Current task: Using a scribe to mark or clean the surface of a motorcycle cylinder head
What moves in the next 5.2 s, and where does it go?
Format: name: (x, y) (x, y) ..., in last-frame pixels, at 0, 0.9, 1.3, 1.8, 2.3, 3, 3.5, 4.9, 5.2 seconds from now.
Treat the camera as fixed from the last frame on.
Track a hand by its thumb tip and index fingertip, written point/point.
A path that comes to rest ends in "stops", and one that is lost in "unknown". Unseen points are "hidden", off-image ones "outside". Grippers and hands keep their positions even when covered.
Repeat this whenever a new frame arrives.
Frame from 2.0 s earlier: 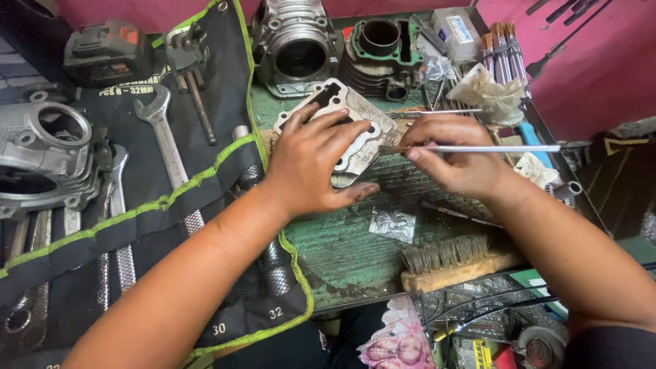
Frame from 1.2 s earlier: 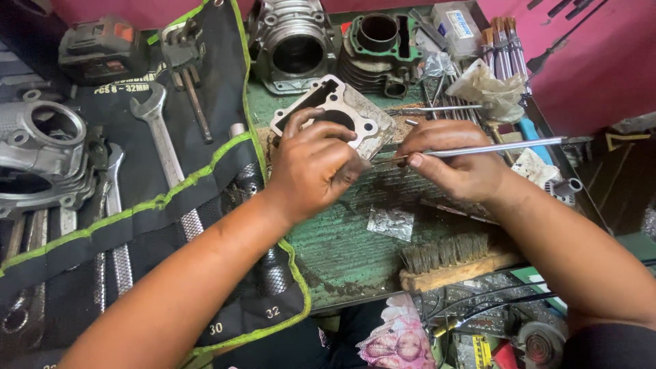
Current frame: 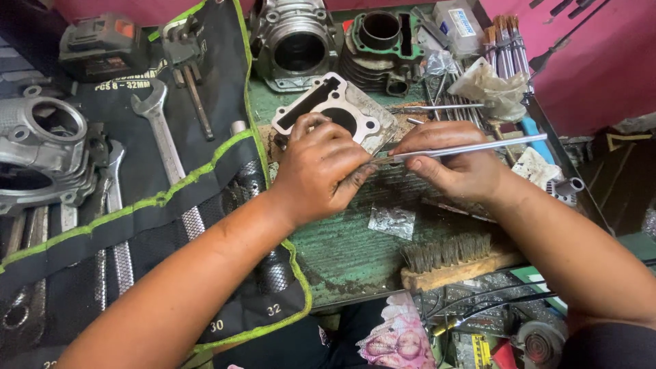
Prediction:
long silver-handled scribe tool: (458, 150) (458, 149) (461, 142) (457, 147) (451, 164) (459, 145) (455, 157) (456, 131) (460, 125)
left hand: (374, 165)/(368, 161) (374, 161)/(375, 158) (377, 167)/(376, 138) (369, 152)/(367, 150) (362, 148)/(355, 106) (360, 150)/(354, 111) (354, 150)/(356, 113) stops
right hand: (408, 158)/(394, 156) (409, 155)/(398, 151) (414, 147)/(401, 146) (410, 150)/(396, 146) (414, 159)/(402, 154) (419, 141)/(406, 143) (415, 155)/(401, 155) (414, 131)/(402, 134) (417, 127)/(406, 130)

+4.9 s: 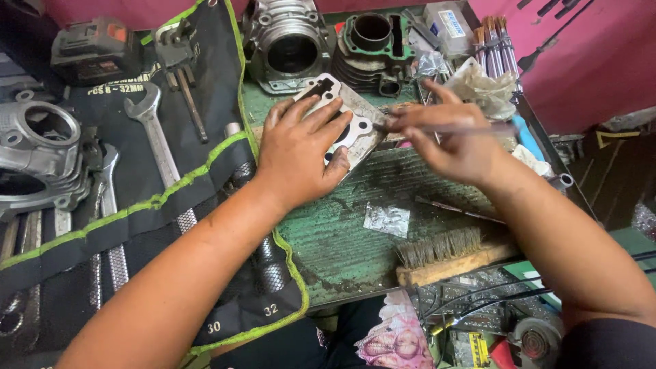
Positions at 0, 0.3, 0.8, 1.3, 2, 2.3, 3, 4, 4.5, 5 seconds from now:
long silver-handled scribe tool: (446, 129) (450, 123) (449, 145) (445, 145) (444, 143) (446, 135) (448, 127) (432, 147) (436, 139) (428, 167)
right hand: (405, 130)/(394, 133) (407, 126)/(397, 129) (410, 142)/(395, 139) (403, 141)/(394, 134) (403, 136)/(388, 135) (402, 131)/(393, 128) (405, 127)/(395, 125) (386, 143)/(376, 141) (390, 136)/(385, 133) (389, 151)/(377, 150)

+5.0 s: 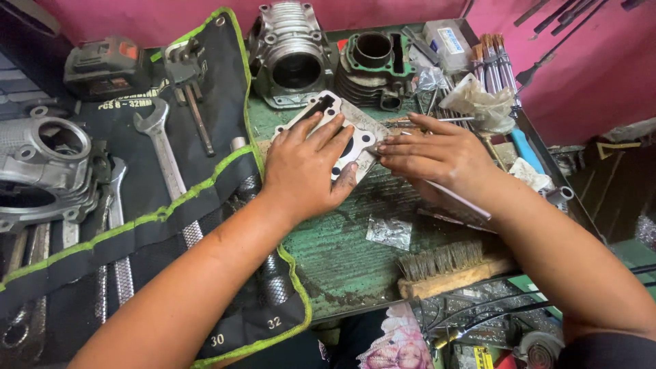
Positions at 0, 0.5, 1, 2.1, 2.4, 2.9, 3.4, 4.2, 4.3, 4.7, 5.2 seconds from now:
long silver-handled scribe tool: (430, 182) (432, 180) (435, 173) (435, 173) (430, 188) (435, 170) (440, 164) (437, 178) (427, 188) (423, 191) (425, 195)
right hand: (392, 166)/(380, 165) (393, 165)/(382, 165) (400, 160)/(392, 159) (394, 162)/(386, 162) (383, 174)/(374, 173) (399, 156)/(388, 157) (403, 152)/(394, 150) (397, 163)/(388, 164) (383, 172)/(375, 173) stops

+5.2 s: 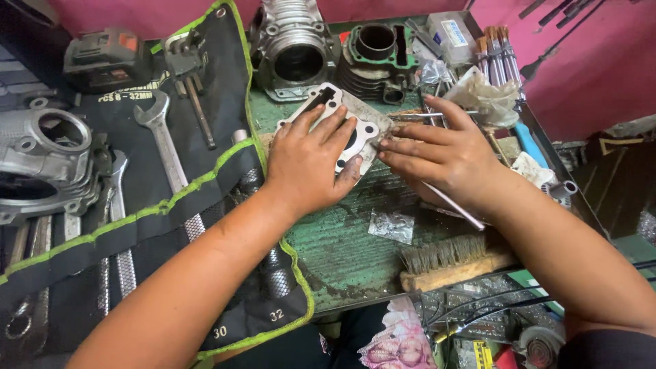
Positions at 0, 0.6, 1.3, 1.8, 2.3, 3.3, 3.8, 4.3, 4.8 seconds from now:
long silver-handled scribe tool: (429, 188) (429, 182) (458, 138) (440, 160) (437, 173) (453, 156) (451, 166) (450, 154) (449, 158)
right hand: (389, 163)/(379, 163) (392, 154)/(381, 152) (405, 140)/(394, 136) (399, 151)/(393, 151) (391, 157)/(387, 155) (407, 148)/(403, 151) (406, 160)/(397, 160) (407, 151)/(401, 152) (408, 152)/(400, 150)

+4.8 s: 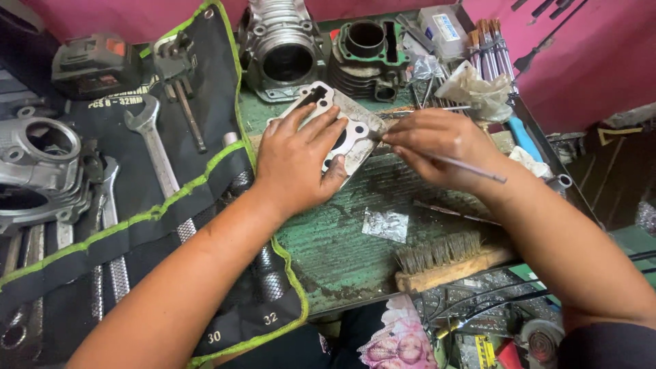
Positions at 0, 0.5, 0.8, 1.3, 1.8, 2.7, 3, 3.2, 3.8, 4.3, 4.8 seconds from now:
long silver-handled scribe tool: (438, 157) (437, 155) (438, 159) (430, 180) (437, 165) (442, 157) (434, 172) (436, 166) (441, 158) (441, 140) (444, 141)
right hand: (396, 151)/(389, 149) (397, 145)/(389, 141) (398, 151)/(388, 145) (382, 166)/(374, 162) (394, 158)/(384, 156) (396, 151)/(391, 153) (391, 165)/(381, 166) (392, 155)/(387, 154) (393, 151)/(384, 151) (399, 135)/(391, 131) (395, 144)/(388, 141)

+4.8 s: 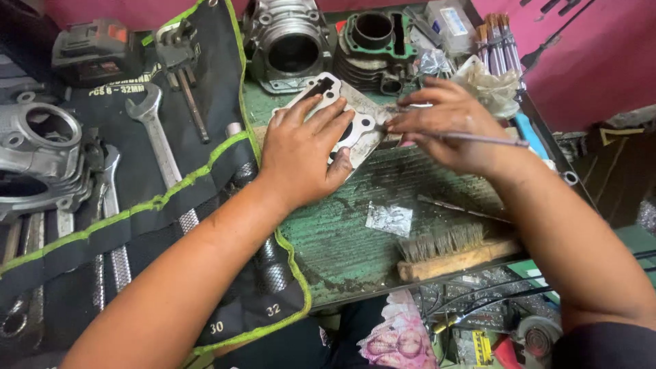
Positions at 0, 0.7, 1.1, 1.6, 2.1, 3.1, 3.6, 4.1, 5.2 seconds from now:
long silver-handled scribe tool: (453, 135) (453, 122) (458, 98) (455, 99) (458, 98) (461, 112) (468, 102) (470, 101) (463, 122)
left hand: (346, 153)/(352, 113) (364, 174)/(353, 113) (365, 173)/(353, 113) stops
right hand: (403, 137)/(395, 134) (405, 120)/(398, 117) (399, 107)/(394, 106) (401, 110)/(397, 117) (402, 108)/(396, 116) (403, 125)/(398, 135) (413, 111)/(407, 123) (414, 106)/(409, 119) (403, 131)/(396, 140)

